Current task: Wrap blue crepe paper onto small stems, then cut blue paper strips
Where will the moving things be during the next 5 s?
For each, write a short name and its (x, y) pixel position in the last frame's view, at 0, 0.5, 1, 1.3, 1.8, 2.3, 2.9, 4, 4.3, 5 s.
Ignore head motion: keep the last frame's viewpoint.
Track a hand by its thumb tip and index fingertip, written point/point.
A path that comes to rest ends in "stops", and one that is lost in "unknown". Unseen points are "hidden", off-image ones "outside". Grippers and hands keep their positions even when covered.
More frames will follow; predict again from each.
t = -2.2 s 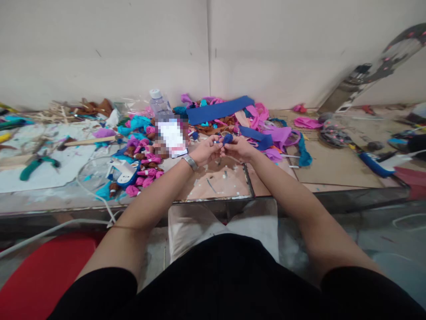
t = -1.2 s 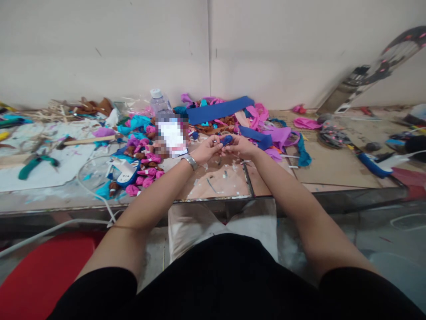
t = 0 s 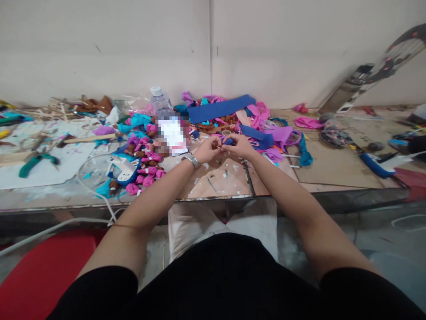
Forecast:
blue crepe paper bud on a small stem: (228, 141) (230, 139) (229, 140) (229, 139) (229, 139) (230, 139) (230, 141) (229, 142) (223, 138) (219, 131)
left hand: (229, 150)/(220, 147) (227, 144)/(222, 150) (223, 146)/(223, 142) (223, 144)/(221, 144) (223, 143)/(221, 142) (222, 144)/(219, 145) (223, 146)/(219, 148) (224, 144)/(219, 142) (219, 137)/(217, 136) (213, 132)/(211, 132)
right hand: (222, 149)/(222, 145) (223, 146)/(225, 140) (223, 147)/(225, 140) (223, 146)/(225, 140) (224, 145)/(226, 139) (223, 145)/(224, 140) (223, 146)/(224, 142) (222, 146)/(224, 142) (226, 135)/(226, 133) (230, 150)/(227, 144)

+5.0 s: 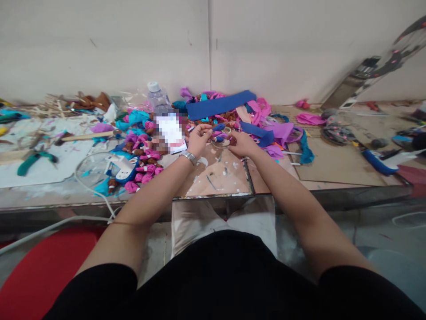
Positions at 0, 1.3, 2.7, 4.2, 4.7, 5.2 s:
left hand: (213, 129)/(211, 128) (220, 134)/(217, 129) (211, 127)/(207, 123) (218, 132)/(216, 127) stops
right hand: (230, 147)/(227, 141) (231, 132)/(229, 130) (236, 126)/(236, 127) (223, 148)/(225, 145) (222, 146)/(223, 142) (222, 145)/(221, 140)

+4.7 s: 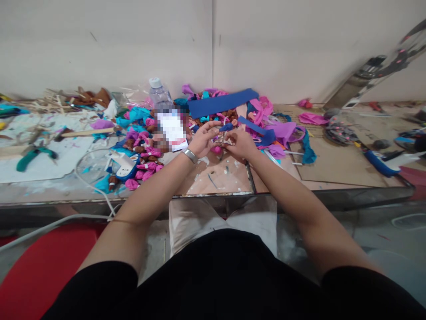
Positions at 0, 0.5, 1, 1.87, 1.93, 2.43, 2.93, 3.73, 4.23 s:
blue crepe paper bud on a small stem: (226, 128) (225, 129) (226, 129) (226, 129) (226, 129) (226, 130) (226, 131) (219, 120) (219, 121)
left hand: (221, 131)/(219, 125) (220, 131)/(219, 125) (220, 131)/(219, 125) (220, 132)/(219, 126) (220, 132)/(219, 126) (220, 132)/(219, 126) (221, 131)/(219, 126) (213, 123)/(209, 119) (214, 125)/(210, 120)

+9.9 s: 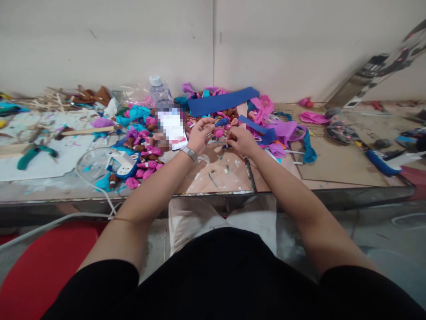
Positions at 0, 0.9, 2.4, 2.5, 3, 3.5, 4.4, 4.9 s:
right hand: (226, 141)/(228, 140) (225, 142)/(227, 139) (225, 144)/(223, 146) (225, 144)/(224, 146) (227, 145)/(224, 147) (225, 145)/(225, 144) (226, 145)/(223, 145) (225, 146)/(223, 147)

